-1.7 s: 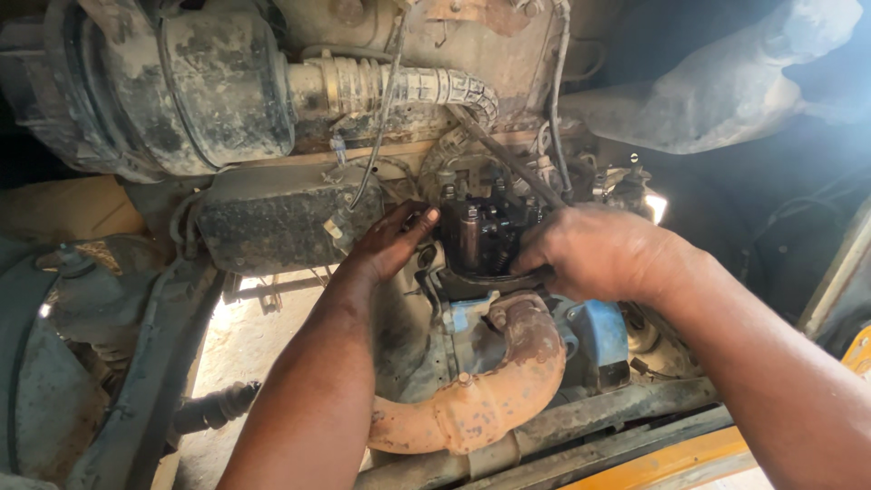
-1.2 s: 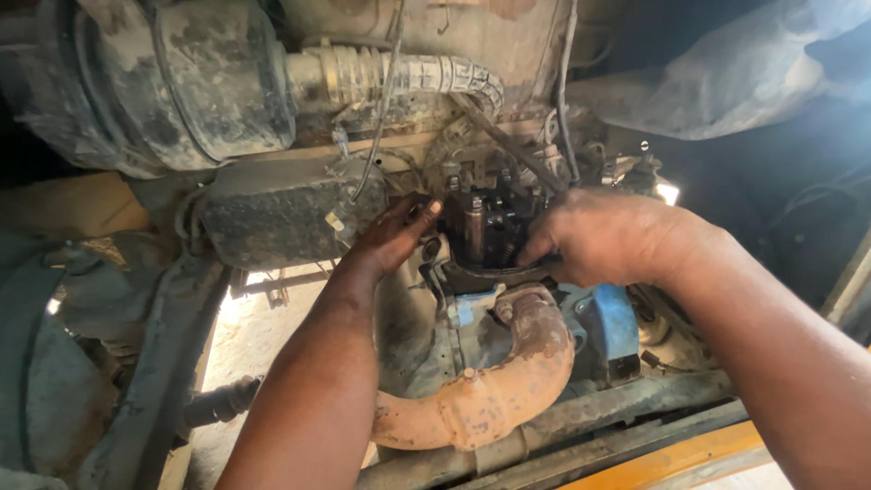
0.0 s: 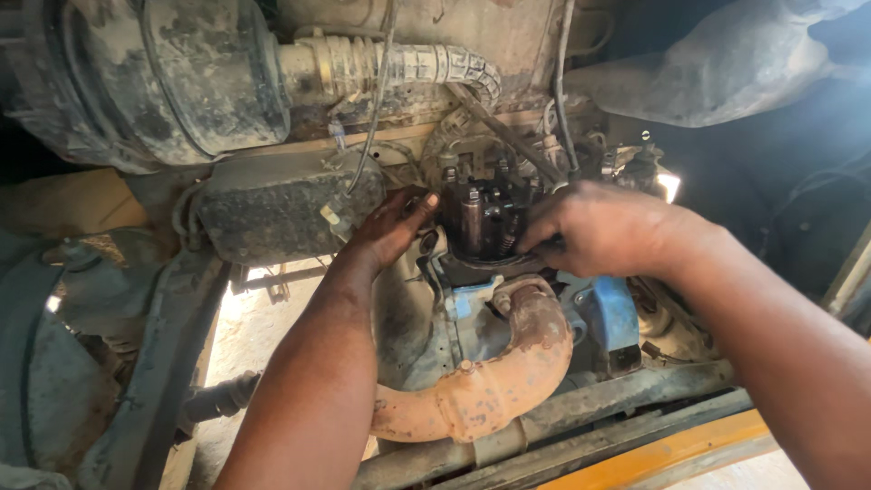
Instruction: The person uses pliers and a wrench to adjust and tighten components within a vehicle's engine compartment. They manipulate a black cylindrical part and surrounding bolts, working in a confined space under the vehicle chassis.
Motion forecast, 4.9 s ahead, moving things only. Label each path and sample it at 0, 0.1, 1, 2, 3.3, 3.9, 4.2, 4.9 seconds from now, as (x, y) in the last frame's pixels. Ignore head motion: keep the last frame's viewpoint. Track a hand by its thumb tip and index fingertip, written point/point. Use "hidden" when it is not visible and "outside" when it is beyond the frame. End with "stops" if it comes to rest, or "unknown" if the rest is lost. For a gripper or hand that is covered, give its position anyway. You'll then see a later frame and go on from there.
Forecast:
thin rubber gasket ring: (498, 263) (501, 261) (470, 203) (661, 310) hidden hidden hidden hidden
left hand: (434, 198)/(412, 184) (434, 198)/(413, 184) (431, 198)/(416, 186) (419, 196)/(401, 185) (423, 200)/(409, 178) (460, 180)/(415, 105) (483, 207)/(438, 107) (485, 205)/(445, 117)
right hand: (543, 264)/(521, 248) (548, 265)/(528, 247) (503, 178)/(500, 170) (734, 314)/(714, 332) (601, 238)/(709, 176) (656, 245)/(810, 220) (676, 246)/(823, 225) outside

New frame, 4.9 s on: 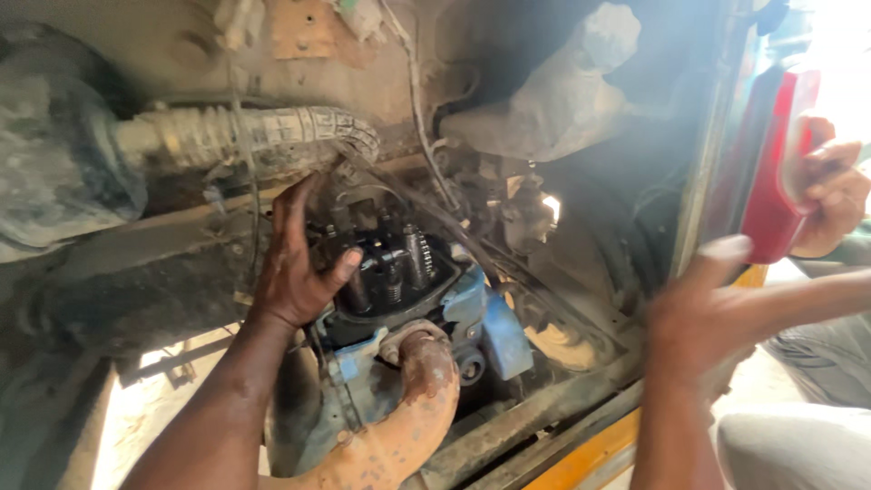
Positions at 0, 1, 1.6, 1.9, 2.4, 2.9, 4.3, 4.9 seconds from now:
left hand: (364, 255)/(313, 174) (354, 258)/(344, 221) (332, 237)/(319, 211) (331, 240)/(321, 210) (318, 234)/(306, 203) (316, 236)/(310, 220) stops
right hand: (719, 267)/(821, 283) (681, 283)/(826, 269) (701, 283)/(728, 267) (649, 265)/(643, 242) (447, 263)/(444, 254) (459, 276)/(437, 233) (461, 281)/(456, 189) (460, 281)/(441, 220)

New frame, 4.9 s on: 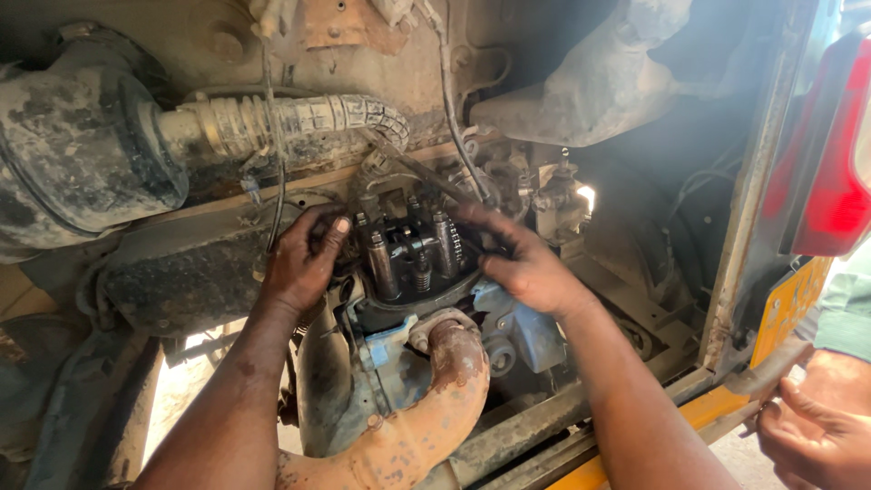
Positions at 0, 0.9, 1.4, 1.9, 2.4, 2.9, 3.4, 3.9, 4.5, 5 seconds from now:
left hand: (346, 223)/(340, 211) (369, 225)/(348, 189) (356, 212)/(353, 192) (357, 213)/(354, 192) (359, 216)/(352, 193) (353, 218)/(348, 196) (353, 216)/(346, 193) (348, 213)/(345, 192) stops
right hand: (488, 268)/(470, 207) (495, 244)/(477, 209) (471, 248)/(469, 239) (468, 251)/(464, 242) (470, 239)/(463, 223) (465, 220)/(458, 219) (456, 227)/(449, 213) (454, 223)/(444, 203) stops

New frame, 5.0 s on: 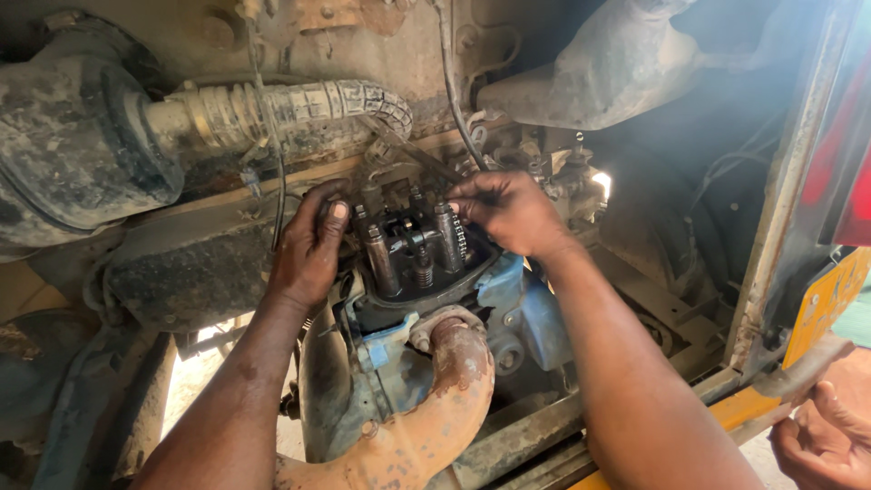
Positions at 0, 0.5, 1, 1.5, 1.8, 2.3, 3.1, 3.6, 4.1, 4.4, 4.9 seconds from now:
left hand: (343, 205)/(343, 184) (357, 201)/(341, 185) (362, 205)/(364, 201) (358, 204)/(359, 195) (358, 203)/(359, 197) (365, 209)/(362, 198) (364, 218)/(354, 182) stops
right hand: (456, 212)/(451, 197) (473, 214)/(455, 195) (470, 209)/(461, 192) (466, 211)/(448, 183) (464, 201)/(460, 194) (460, 200)/(463, 207) (477, 237)/(466, 220) (476, 234)/(470, 228) (475, 234)/(469, 224) (474, 234)/(468, 226) (479, 216)/(473, 217)

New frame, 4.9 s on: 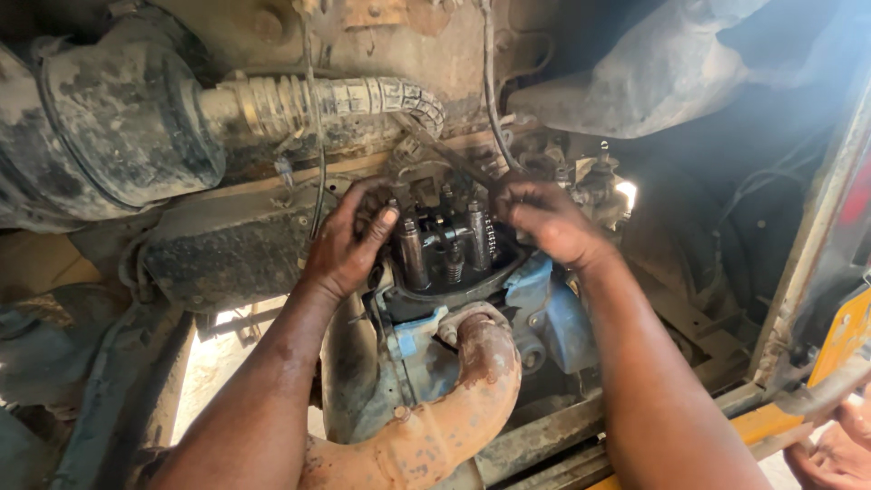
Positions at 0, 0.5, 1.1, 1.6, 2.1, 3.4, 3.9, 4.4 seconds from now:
left hand: (394, 213)/(384, 182) (391, 210)/(380, 179) (388, 212)/(373, 175) (397, 222)/(367, 165) (398, 224)/(361, 157) (398, 221)/(368, 161) (384, 205)/(364, 162) (404, 211)/(366, 142)
right hand: (506, 220)/(499, 221) (508, 230)/(499, 227) (498, 238)/(488, 231) (510, 230)/(497, 229) (499, 239)/(488, 223) (490, 210)/(491, 212) (574, 159)/(667, 89) (509, 170)/(600, 83)

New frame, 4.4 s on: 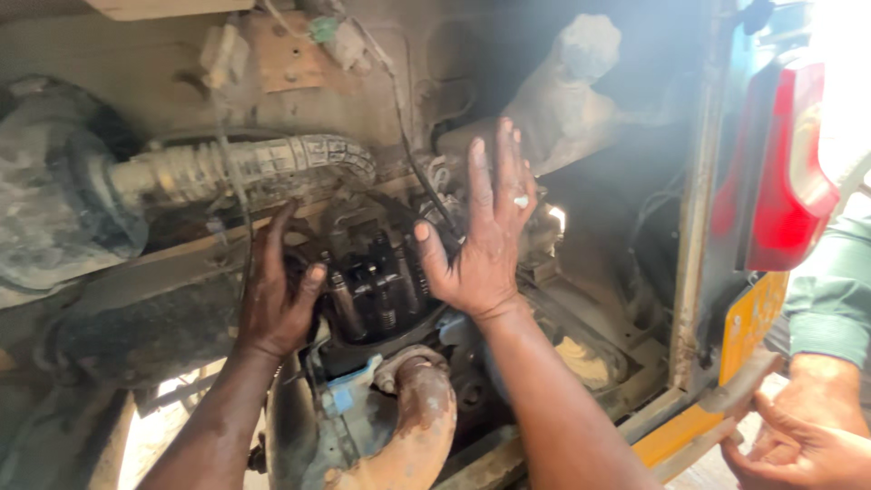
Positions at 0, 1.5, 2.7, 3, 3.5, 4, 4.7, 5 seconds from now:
left hand: (327, 266)/(287, 200) (331, 271)/(269, 187) (342, 266)/(279, 186) (324, 263)/(279, 194) (325, 263)/(300, 212) (323, 263)/(303, 215) (325, 261)/(308, 216) (331, 263)/(311, 219)
right hand: (420, 220)/(486, 139) (464, 210)/(536, 151) (456, 210)/(518, 144) (431, 260)/(431, 250) (428, 270)/(424, 260) (428, 270)/(421, 266) (431, 282)/(421, 271) (436, 284)/(431, 273)

